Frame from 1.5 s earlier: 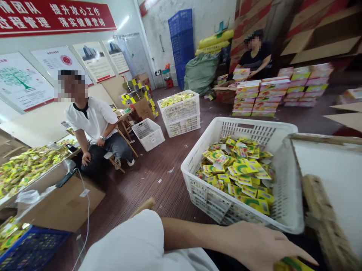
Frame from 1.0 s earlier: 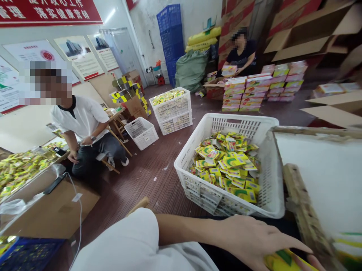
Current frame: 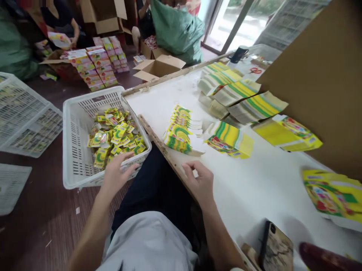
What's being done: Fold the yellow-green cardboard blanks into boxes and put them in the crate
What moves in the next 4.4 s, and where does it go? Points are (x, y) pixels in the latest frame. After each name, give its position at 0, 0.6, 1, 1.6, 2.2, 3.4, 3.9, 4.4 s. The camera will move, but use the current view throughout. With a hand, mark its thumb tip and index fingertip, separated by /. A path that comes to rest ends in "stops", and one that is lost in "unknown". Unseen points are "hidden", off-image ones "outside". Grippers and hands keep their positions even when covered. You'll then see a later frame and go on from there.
yellow-green cardboard box: (181, 141) (178, 136) (177, 137) (136, 160) (145, 162) (163, 183) (155, 174) (154, 172)
left hand: (136, 163)/(132, 154) (146, 172)/(146, 164) (150, 177)/(152, 168) (131, 158)/(142, 153) (129, 161)/(139, 154) (161, 188)/(165, 167) (154, 182)/(152, 161) (153, 182)/(151, 164)
right hand: (183, 164)/(182, 167) (187, 145)/(186, 138) (186, 145)/(187, 137) (149, 172)/(152, 165) (149, 174)/(147, 168) (164, 172)/(155, 160) (161, 176)/(153, 166) (163, 178)/(157, 172)

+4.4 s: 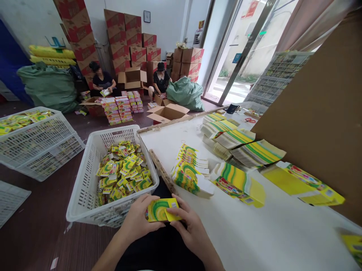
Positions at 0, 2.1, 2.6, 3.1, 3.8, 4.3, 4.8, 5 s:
yellow-green cardboard box: (188, 178) hidden (165, 201) (160, 205) (169, 208) (174, 221) (181, 232) (177, 226)
left hand: (160, 223)/(160, 200) (172, 230)/(169, 209) (154, 195)/(167, 186) (158, 211)/(169, 197) (161, 203)/(164, 200) (182, 242)/(176, 205) (181, 246)/(185, 214) (179, 241)/(178, 203)

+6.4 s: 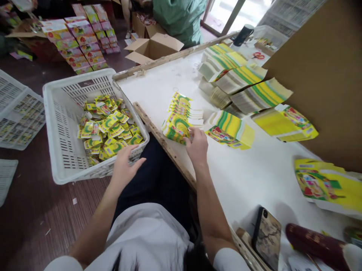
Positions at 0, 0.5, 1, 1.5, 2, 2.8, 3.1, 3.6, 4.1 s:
yellow-green cardboard box: (178, 128) (135, 159) (147, 156) (155, 161) (166, 177) (156, 165) (160, 165) (108, 142) (108, 142)
yellow-green cardboard box: hidden (177, 133) (177, 133) (177, 133) (177, 133) (177, 133) (177, 133) (179, 128) (150, 142)
left hand: (144, 158)/(140, 147) (132, 156)/(141, 148) (141, 157)/(143, 152) (159, 177)/(154, 148) (170, 185)/(170, 162) (159, 177)/(153, 158) (160, 178)/(156, 159) (129, 157)/(121, 142) (148, 166)/(148, 148)
right hand: (186, 138)/(188, 130) (144, 178)/(150, 164) (154, 166)/(153, 162) (164, 166)/(157, 165) unknown

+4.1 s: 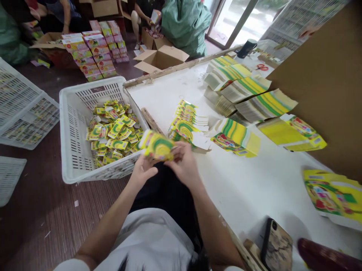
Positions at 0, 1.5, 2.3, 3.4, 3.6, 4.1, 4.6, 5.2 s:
yellow-green cardboard box: (158, 145) (165, 171) (156, 169) (118, 146) (116, 144) (116, 144) hidden hidden
yellow-green cardboard box: (186, 132) (186, 132) (186, 132) (186, 132) (186, 132) (184, 129) (134, 158) (153, 150)
left hand: (156, 168)/(155, 151) (166, 182)/(163, 162) (158, 179)/(154, 158) (128, 151)/(116, 135) (140, 160)/(137, 148) (148, 166)/(148, 155) (128, 145)/(137, 146) (140, 153)/(131, 141)
right hand: (166, 160)/(175, 146) (168, 167)/(166, 153) (160, 172)/(151, 163) (195, 150)/(193, 155) (198, 138)/(200, 134) (190, 140)/(193, 131) (140, 183)/(148, 171) (164, 158)/(162, 158)

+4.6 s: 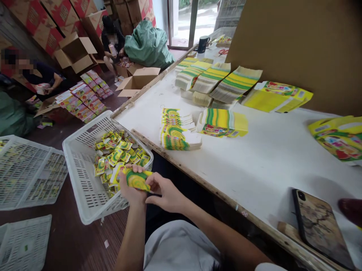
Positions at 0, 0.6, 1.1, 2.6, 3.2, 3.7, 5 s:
yellow-green cardboard box: (133, 179) (148, 165) (157, 177) (155, 183) (121, 172) hidden hidden
yellow-green cardboard box: (176, 139) (176, 139) (176, 139) (176, 139) (173, 139) (158, 152) (161, 181)
left hand: (122, 170)/(132, 168) (136, 173)/(125, 166) (166, 189)/(153, 171) (162, 192)/(153, 169) (136, 177)/(118, 165) (160, 185)/(153, 165) (169, 191)/(160, 170)
right hand: (145, 201)/(149, 187) (161, 169)/(158, 170) (161, 174)/(163, 153) (163, 188)/(155, 185) (180, 143)/(181, 135) (165, 166)/(170, 149) (163, 180)/(164, 157)

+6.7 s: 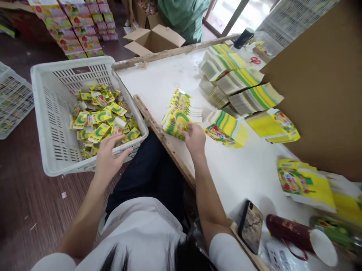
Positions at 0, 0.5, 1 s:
yellow-green cardboard box: (177, 123) (147, 139) (134, 149)
left hand: (129, 147)/(124, 136) (151, 157)/(149, 141) (136, 151)/(134, 145)
right hand: (184, 130)/(188, 122) (156, 152)/(167, 134) (145, 160)/(145, 153)

